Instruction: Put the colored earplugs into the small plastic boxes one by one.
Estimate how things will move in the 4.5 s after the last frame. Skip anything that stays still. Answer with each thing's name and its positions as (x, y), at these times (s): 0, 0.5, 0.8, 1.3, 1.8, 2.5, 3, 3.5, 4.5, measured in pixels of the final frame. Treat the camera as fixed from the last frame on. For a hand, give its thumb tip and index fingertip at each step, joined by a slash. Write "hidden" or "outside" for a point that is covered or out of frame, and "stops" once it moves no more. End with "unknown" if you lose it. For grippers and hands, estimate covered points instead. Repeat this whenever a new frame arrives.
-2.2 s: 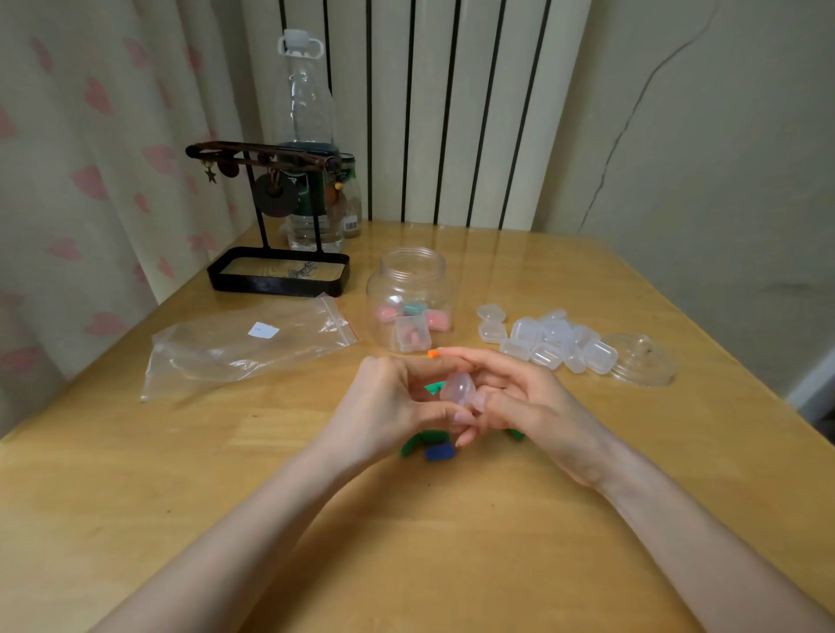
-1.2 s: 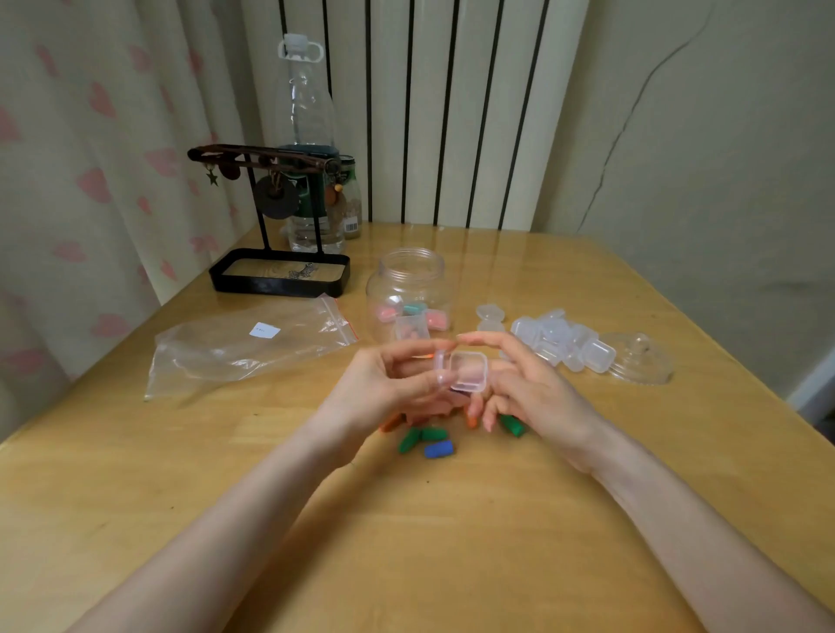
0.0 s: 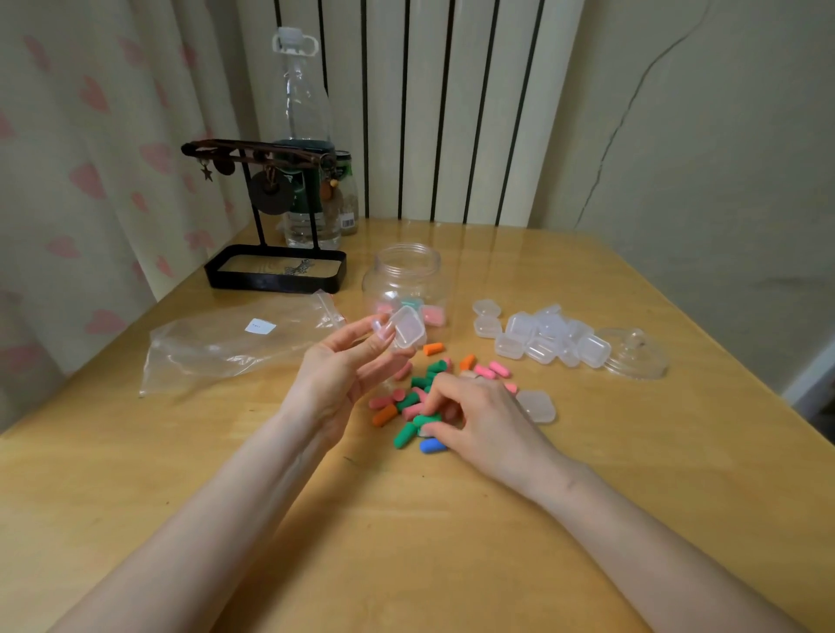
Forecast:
small clear plastic box: (404, 326) (442, 384) (441, 385) (433, 383) (397, 250) (408, 304) stops
small clear plastic box: (535, 407) (535, 407) (535, 407) (535, 407) (535, 407) (535, 407) (534, 415) (477, 372) (467, 371)
green foam earplug: (428, 420) (457, 379) (451, 389) (444, 371) hidden hidden hidden hidden hidden
green foam earplug: (428, 429) (459, 384) (453, 397) (444, 397) hidden hidden hidden hidden hidden
left hand: (394, 332)/(396, 317) (436, 382)/(443, 366) (447, 390)/(444, 363) (443, 387)/(448, 380) (415, 251)/(404, 242) (439, 344)/(449, 347) (441, 371)/(454, 377) (484, 379)/(501, 375) (483, 375)/(493, 372)
right hand: (420, 429)/(423, 415) (460, 386)/(464, 378) (449, 402)/(453, 389) (449, 384)/(448, 365) (537, 358)/(510, 332) (515, 366)/(510, 350) (526, 459)/(516, 411) (453, 406)/(470, 356) (458, 399)/(463, 349)

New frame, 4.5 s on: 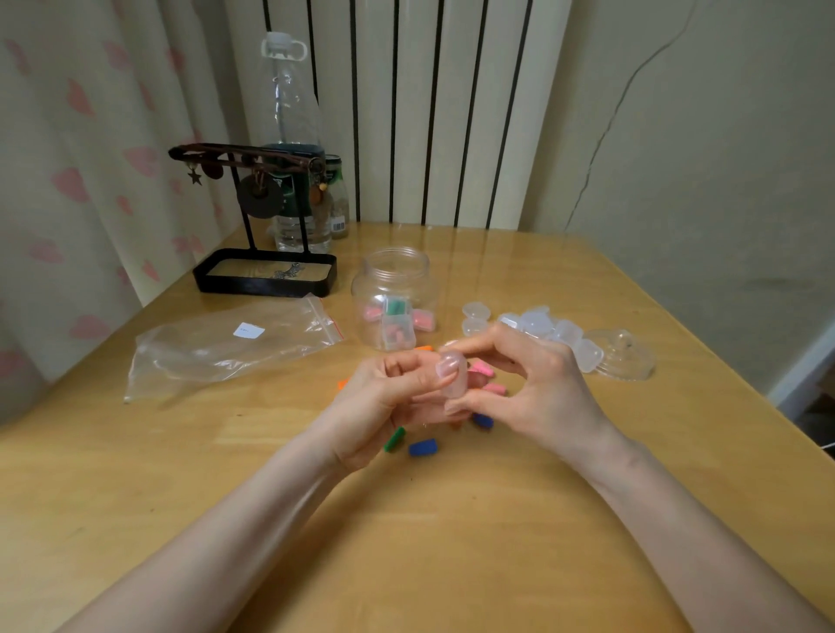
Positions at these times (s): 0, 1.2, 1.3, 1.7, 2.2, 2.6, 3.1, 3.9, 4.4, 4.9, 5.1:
small clear plastic box: (453, 373) (408, 328) (393, 323) (367, 332) (368, 325) (372, 325) (392, 331) (433, 360) (441, 363) (435, 353) (430, 349)
pink foam earplug: (433, 401) (433, 401) (433, 401) (433, 402) (413, 417) (408, 419) (427, 404) (437, 376) stops
pink foam earplug: (403, 413) (403, 413) (403, 413) (403, 413) (402, 414) (401, 414) (415, 394) hidden hidden hidden (426, 358)
left hand: (469, 377)/(479, 374) (399, 322)/(424, 335) (378, 313)/(405, 326) (361, 334)/(391, 334) (359, 322)/(382, 327) (363, 320)/(385, 326) (380, 325)/(399, 329) (431, 362)/(451, 349) (436, 363)/(459, 353) (431, 357)/(460, 343) (422, 349)/(444, 330)
right hand: (445, 402)/(450, 351) (477, 384)/(461, 353) (478, 409)/(439, 400) (434, 401)/(423, 389) (399, 419)/(405, 410) (391, 421)/(403, 411) (423, 403)/(410, 386) (439, 370)/(430, 364) (456, 361)/(450, 353) (437, 368)/(449, 374) (434, 368)/(439, 366)

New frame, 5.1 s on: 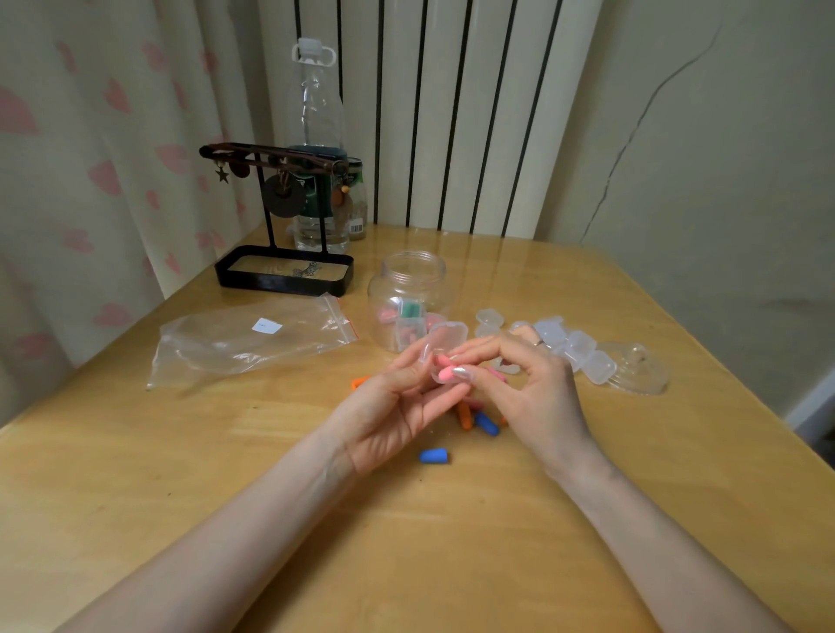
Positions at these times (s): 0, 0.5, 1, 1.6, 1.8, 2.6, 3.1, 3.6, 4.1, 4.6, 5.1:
small clear plastic box: (445, 352) (442, 362) hidden hidden hidden (436, 303) stops
small clear plastic box: (506, 360) (506, 360) (508, 370) (475, 358) (465, 362) (475, 382) (461, 396) (465, 382) (471, 404) (469, 397) (470, 371)
left hand: (438, 351)/(459, 334) (461, 373)/(457, 370) (417, 259)/(404, 227) (466, 379)/(473, 325) (464, 372)/(477, 346) (478, 395)/(494, 380) (462, 370)/(491, 390) (460, 395)/(487, 385) (477, 406)/(497, 393) (474, 403)/(488, 380) (450, 371)/(476, 351)
right hand: (449, 371)/(454, 369) (468, 374)/(462, 344) (534, 378)/(490, 358) (470, 383)/(462, 335) (456, 384)/(451, 339) (458, 401)/(441, 355) (475, 393)/(448, 355) (466, 402)/(444, 362) (469, 424)/(448, 393) (466, 423)/(459, 383) (494, 376)/(466, 352)

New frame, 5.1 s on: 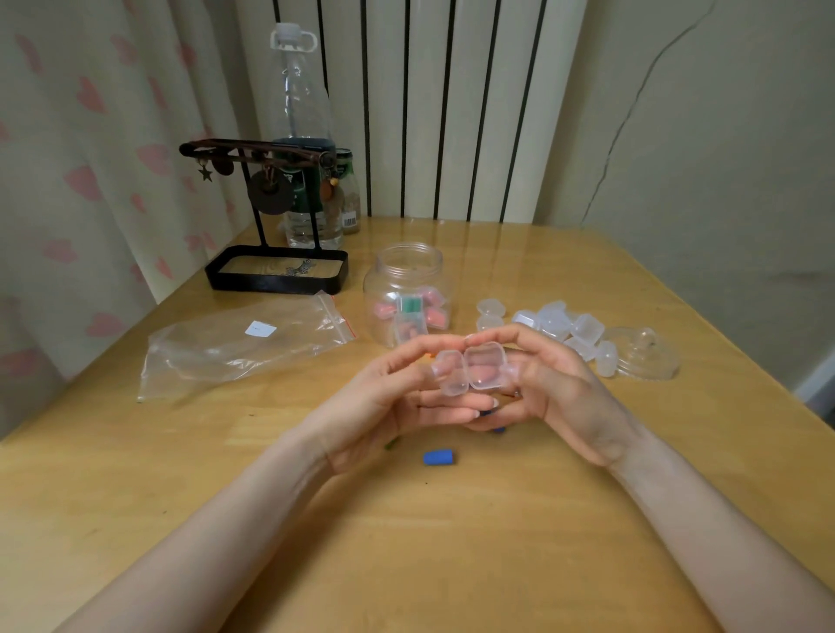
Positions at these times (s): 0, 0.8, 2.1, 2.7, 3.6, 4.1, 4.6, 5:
small clear plastic box: (472, 369) (394, 304) (470, 384) (428, 364) (410, 318) (401, 295) stops
small clear plastic box: (559, 355) (559, 355) hidden hidden (560, 359) (461, 363) (465, 360) (470, 372)
blue foam earplug: (497, 429) (494, 411) (469, 390) (429, 375) hidden hidden hidden hidden
blue foam earplug: (440, 457) (440, 457) (470, 374) (432, 360) hidden hidden hidden hidden
left hand: (452, 370)/(478, 347) (378, 307)/(388, 293) (465, 377)/(502, 376) (428, 356)/(452, 357) (402, 272)/(413, 258) (470, 381)/(478, 332) (449, 334)/(508, 338) (470, 361)/(497, 339)
right hand: (498, 373)/(468, 349) (487, 424)/(501, 411) (473, 380)/(479, 372) (546, 308)/(532, 277) (549, 371)/(540, 346) (477, 380)/(467, 343) (472, 395)/(461, 320) (464, 407)/(476, 359)

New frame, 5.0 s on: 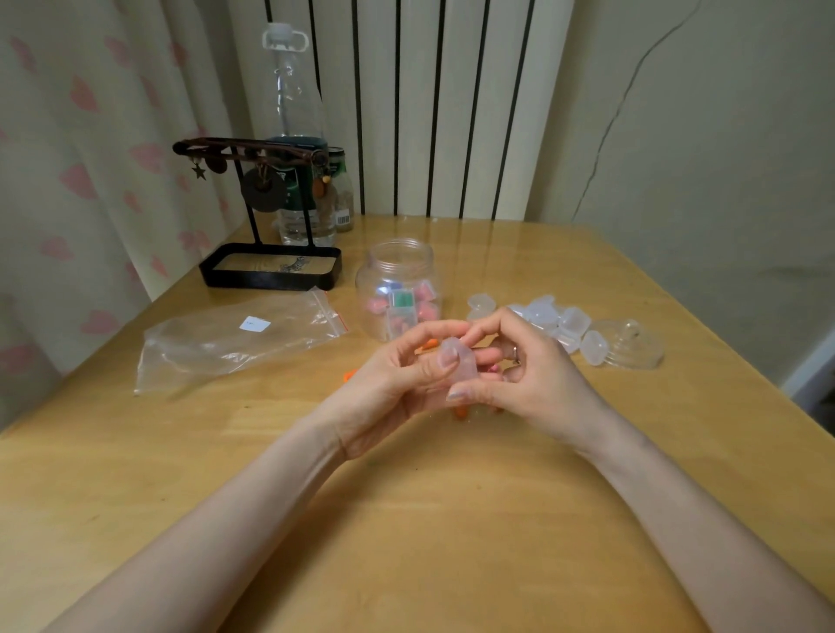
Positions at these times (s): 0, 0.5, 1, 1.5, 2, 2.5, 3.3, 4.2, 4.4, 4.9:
small clear plastic box: (458, 362) (454, 361) (465, 390) (461, 366) (435, 318) (415, 308) (423, 312) (450, 362) (426, 358) (420, 326)
pink foam earplug: (466, 388) (466, 388) (466, 388) (466, 388) (466, 388) (465, 386) (499, 361) (439, 367) (427, 364) hidden
pink foam earplug: (499, 380) (499, 380) (499, 380) (499, 380) (499, 380) (499, 375) (499, 367) (439, 355) (426, 354) hidden
left hand: (456, 349)/(483, 329) (460, 370)/(487, 338) (472, 395)/(502, 376) (461, 369)/(488, 346) (432, 342)/(446, 302) (403, 315)/(422, 291) (413, 324)/(433, 299) (444, 341)/(485, 353) (435, 332)/(443, 358) (404, 244)/(388, 222)
right hand: (451, 394)/(464, 349) (463, 380)/(440, 342) (473, 409)/(443, 380) (461, 372)/(447, 350) (509, 326)/(498, 310) (463, 384)/(467, 379) (492, 367)/(503, 358) (452, 361)/(443, 340) (531, 311)/(523, 295) (586, 348)/(578, 329)

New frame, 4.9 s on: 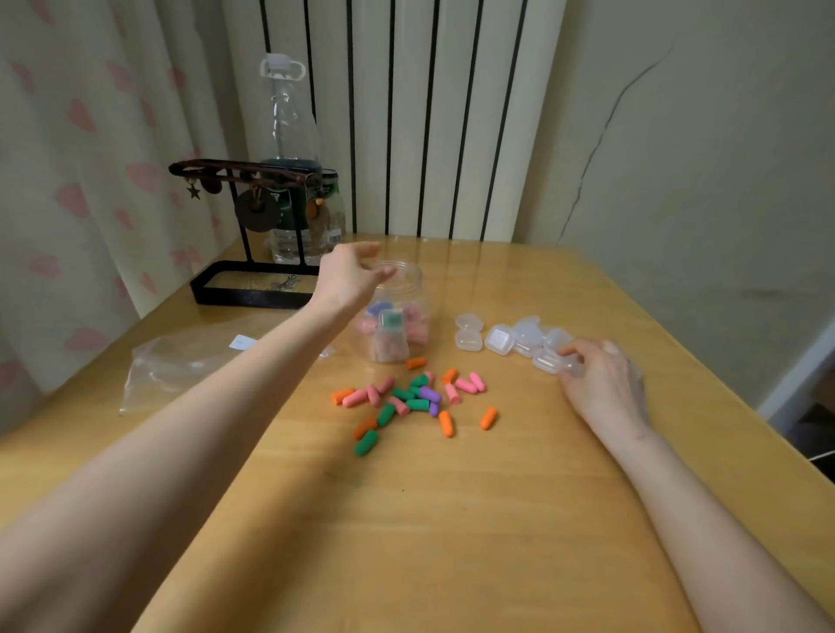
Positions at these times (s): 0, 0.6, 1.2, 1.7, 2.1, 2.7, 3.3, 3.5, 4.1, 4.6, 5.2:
small clear plastic box: (409, 347) (403, 313) (403, 313) (403, 313) (403, 313) (403, 313) (403, 313) hidden hidden hidden hidden
small clear plastic box: (571, 364) (447, 373) (443, 371) (440, 387) (435, 395) (437, 395) (441, 367) (405, 333) (393, 331) (398, 335) (405, 336)
orange foam earplug: (488, 418) (488, 418) (488, 418) (488, 418) (488, 418) (488, 418) (488, 418) (488, 418) (461, 408) (465, 421) (455, 422)
left hand: (394, 266)/(379, 244) (440, 374)/(456, 349) (459, 398)/(455, 354) (453, 413)/(450, 378) (466, 419)/(446, 389) (452, 410)/(447, 390) (424, 377)/(445, 344) (396, 349)/(406, 315) (385, 339)/(394, 318) (389, 341)/(401, 319) (391, 342)/(407, 321)
right hand: (570, 368)/(563, 349) (460, 374)/(460, 358) (450, 370)/(452, 356) (449, 401)/(451, 379) (445, 403)/(450, 388) (445, 397)/(427, 372) (475, 364)/(464, 354) (479, 406)/(473, 388) (471, 414)/(456, 400) (465, 427)/(454, 411) (443, 442)/(440, 419)

